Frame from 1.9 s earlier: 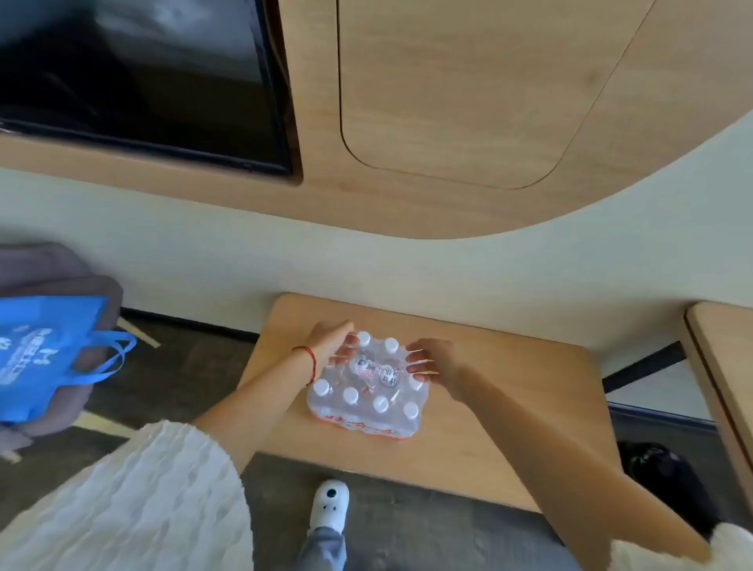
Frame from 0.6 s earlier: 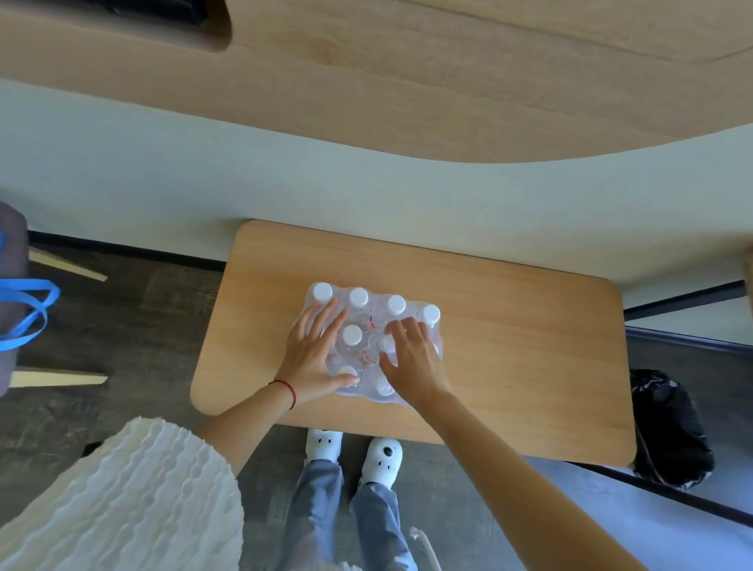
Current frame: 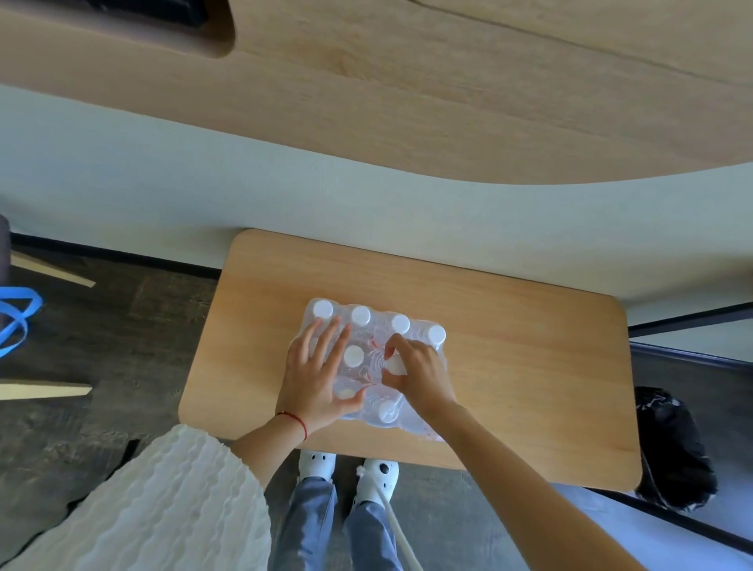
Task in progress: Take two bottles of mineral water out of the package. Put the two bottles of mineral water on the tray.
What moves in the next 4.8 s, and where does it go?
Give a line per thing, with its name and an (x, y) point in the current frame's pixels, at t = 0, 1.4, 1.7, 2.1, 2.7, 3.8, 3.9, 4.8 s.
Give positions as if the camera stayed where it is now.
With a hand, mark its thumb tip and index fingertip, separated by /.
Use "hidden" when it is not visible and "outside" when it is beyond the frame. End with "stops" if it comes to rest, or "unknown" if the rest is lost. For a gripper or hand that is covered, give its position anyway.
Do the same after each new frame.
clear water bottle with white cap and red label: (394, 370) (305, 366) (313, 352) (338, 339) outside outside outside outside
clear water bottle with white cap and red label: (354, 360) (352, 363) (365, 365) (526, 397) hidden hidden outside outside
left hand: (367, 388)/(346, 326) (338, 390)/(316, 340) (347, 384)/(325, 335) (386, 385)/(373, 325) outside outside outside outside
right hand: (383, 367)/(389, 351) (342, 371)/(348, 345) (351, 365)/(363, 339) (635, 313)/(569, 301) unknown

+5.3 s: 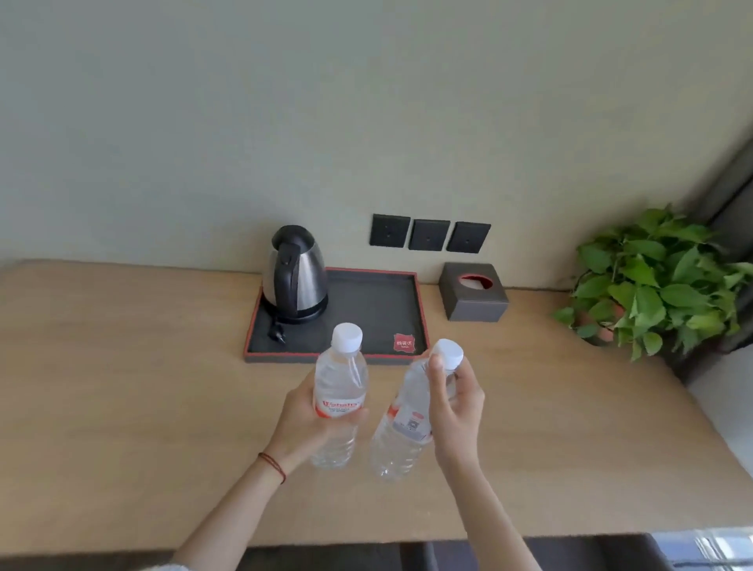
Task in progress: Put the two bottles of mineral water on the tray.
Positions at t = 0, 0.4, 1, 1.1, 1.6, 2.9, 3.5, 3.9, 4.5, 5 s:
clear water bottle with white cap and red label: (339, 398) (361, 401) (360, 404) (363, 402) (365, 405) (365, 390) (363, 389) (363, 374) (368, 267) (374, 263)
clear water bottle with white cap and red label: (414, 412) (426, 402) (424, 403) (423, 403) (418, 403) (398, 259) stops
left hand: (365, 417)/(349, 389) (389, 421)/(365, 390) (391, 437)/(363, 395) (395, 427)/(362, 372) (385, 378)/(373, 385) (382, 374)/(372, 381) (390, 393)/(376, 384) (381, 365)/(372, 353) (382, 241)/(364, 243) (378, 249)/(379, 236)
right hand: (435, 358)/(421, 359) (423, 375)/(420, 379) (423, 379)/(419, 379) (411, 387)/(417, 374) (411, 370)/(430, 361) (403, 232)/(400, 226) stops

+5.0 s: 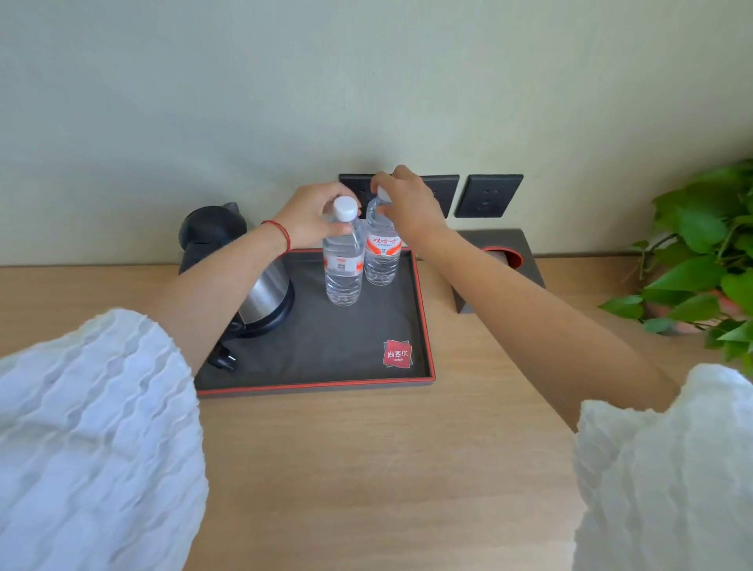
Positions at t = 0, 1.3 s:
clear water bottle with white cap and red label: (344, 254) (345, 232)
left hand: (347, 233)/(349, 211) (363, 192)/(330, 183)

